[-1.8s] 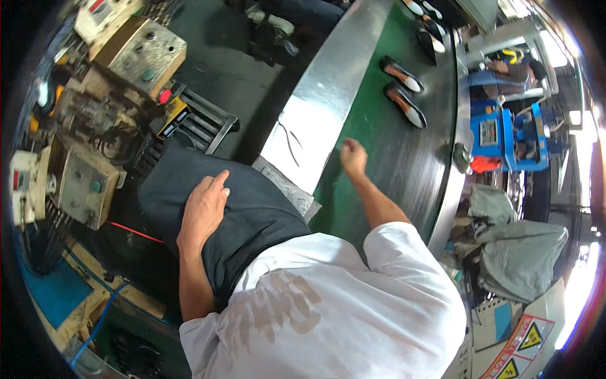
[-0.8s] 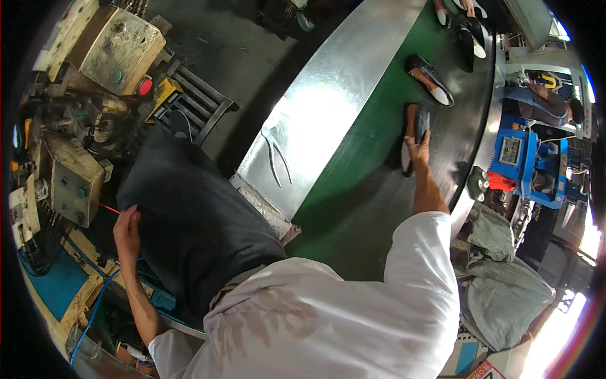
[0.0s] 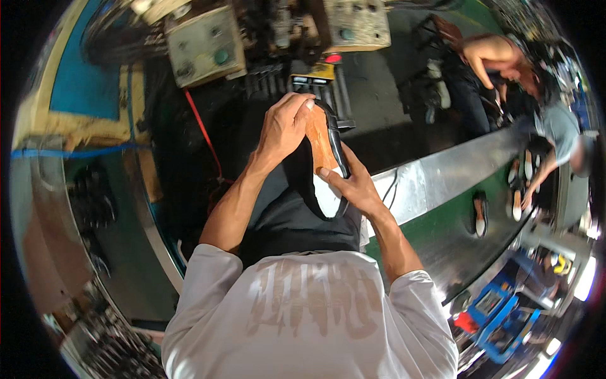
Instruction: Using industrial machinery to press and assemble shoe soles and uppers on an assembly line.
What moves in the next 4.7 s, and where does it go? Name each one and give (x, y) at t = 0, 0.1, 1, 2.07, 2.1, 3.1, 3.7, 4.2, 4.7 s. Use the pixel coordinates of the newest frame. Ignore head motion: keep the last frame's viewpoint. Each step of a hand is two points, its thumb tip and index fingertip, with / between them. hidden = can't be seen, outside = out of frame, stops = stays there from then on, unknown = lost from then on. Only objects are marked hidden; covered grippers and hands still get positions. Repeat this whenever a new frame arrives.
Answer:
black leather shoe with tan and white bottom: outside outside outside outside outside (193, 74) (213, 121) (235, 64) (226, 74)
black leather shoe with tan and white bottom: (326, 158) (301, 170) (321, 160) (316, 133) (317, 132) outside outside hidden hidden
left hand: (313, 108)/(315, 98) (291, 114)/(293, 106) (297, 123)/(307, 111) (293, 106)/(294, 103) (294, 106)/(295, 103) (174, 94)/(207, 86) (204, 137)/(215, 121) (240, 99)/(227, 78) (249, 113)/(213, 86)
right hand: (324, 170)/(338, 143) (306, 161)/(324, 129) (331, 129)/(328, 117) (326, 193)/(318, 169) (327, 193)/(319, 169) (274, 5)/outside (259, 6)/outside (255, 7)/outside (234, 36)/outside

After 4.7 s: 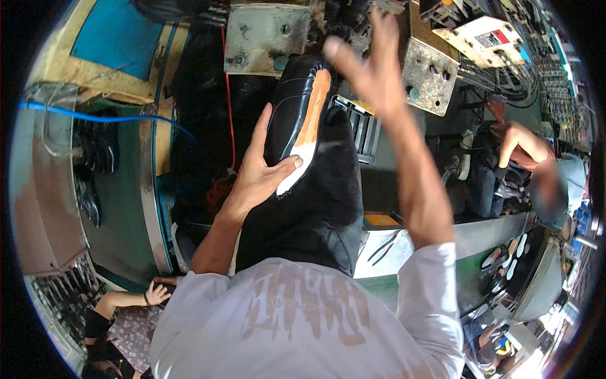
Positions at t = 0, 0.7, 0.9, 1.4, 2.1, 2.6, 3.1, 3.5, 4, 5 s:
black leather shoe with tan and white bottom: (299, 123) (161, 229) (169, 264) hidden hidden hidden hidden hidden hidden hidden
black leather shoe with tan and white bottom: (448, 292) (448, 292) (448, 292) (448, 292) (440, 288) (429, 285) (409, 274) (371, 243) (335, 233) (362, 207)
left hand: (301, 160)/(273, 108) (169, 235)/(150, 241) (171, 262)/(161, 273) (155, 227)/(149, 221) (285, 140)/(287, 132) (260, 132)/(261, 124) (395, 208)/(407, 203) (366, 163)/(378, 156) (323, 168)/(333, 151) (334, 138)/(335, 129)
right hand: (321, 70)/(368, 31) (324, 155)/(321, 143) (324, 149)/(320, 139) (313, 168)/(312, 152) (425, 296)/(438, 294) (424, 285)/(437, 286) (396, 270)/(401, 270) (343, 223)/(369, 198) (357, 185)/(354, 160) (329, 235)/(334, 215)

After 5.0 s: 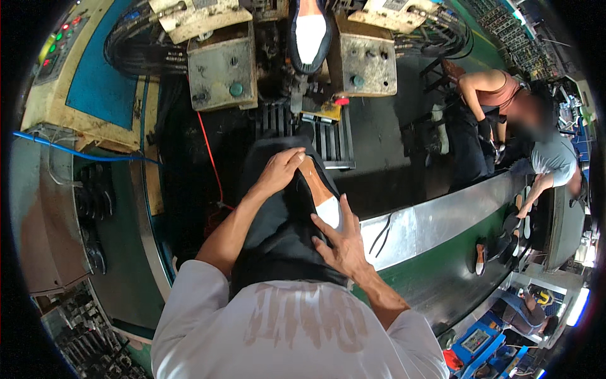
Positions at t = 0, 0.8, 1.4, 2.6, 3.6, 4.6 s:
black leather shoe with tan and white bottom: (310, 33) (255, 74) (214, 196) (246, 186) (263, 134) (182, 285)
black leather shoe with tan and white bottom: (320, 189) outside outside outside hidden outside
left hand: (297, 150)/(297, 142) (222, 71)/(243, 60) (212, 203)/(208, 193) (231, 195)/(238, 167) (267, 153)/(237, 122) (179, 299)/(165, 308)
right hand: (317, 239)/(314, 217) (305, 42)/(307, 15) (291, 52)/(296, 28) (282, 48)/(288, 16) (238, 101)/(268, 65) (296, 148)/(291, 140)

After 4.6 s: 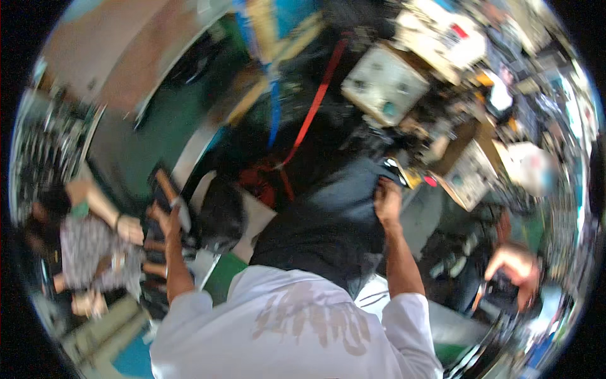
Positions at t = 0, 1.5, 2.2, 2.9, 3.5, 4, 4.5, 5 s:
black leather shoe with tan and white bottom: (170, 199) hidden hidden hidden hidden (160, 206) stops
black leather shoe with tan and white bottom: (498, 93) (498, 93) (498, 93) (498, 93) (474, 128) (450, 172) (195, 149) (144, 266)
left hand: (159, 210)/(139, 206) (379, 10)/(383, 0) (388, 16)/(398, 8) (383, 22)/(392, 12) (477, 112)/(470, 114) (401, 194)/(420, 139) (221, 184)/(183, 151) (153, 255)/(137, 261)
right hand: (367, 188)/(369, 179) (377, 186)/(382, 179) (447, 111)/(456, 112) (383, 167)/(392, 153) (386, 199)/(388, 191) (461, 173)/(463, 149) (378, 181)/(383, 172) (373, 173)/(377, 164)

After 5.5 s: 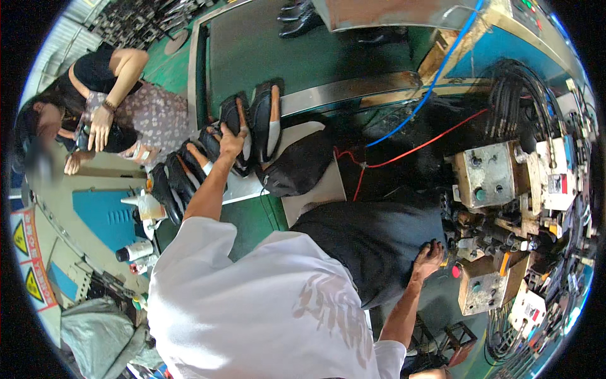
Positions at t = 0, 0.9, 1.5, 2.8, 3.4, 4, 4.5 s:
left hand: (241, 131)/(218, 122) (413, 234)/(413, 235) (466, 197)/(469, 201) (528, 139)/(530, 131) (521, 140)/(530, 135) (525, 156)/(529, 147) (461, 252)/(460, 251)
right hand: (428, 243)/(436, 239) (420, 256)/(428, 253) (419, 250)/(426, 249) (514, 259)/(518, 259) (503, 232)/(500, 239) (503, 244)/(501, 250) (507, 252)/(508, 253)

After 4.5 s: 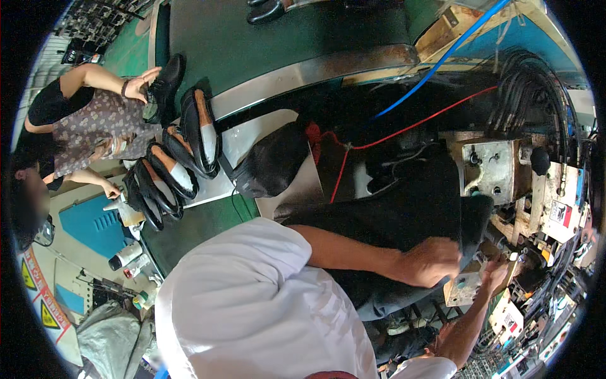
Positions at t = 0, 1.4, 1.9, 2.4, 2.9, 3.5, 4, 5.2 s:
left hand: (448, 275)/(446, 275) (401, 270)/(398, 263) (393, 271)/(392, 268) (392, 274)/(391, 271) stops
right hand: (497, 256)/(499, 256) (504, 247)/(505, 248) (503, 241)/(501, 247) (503, 243)/(501, 248) stops

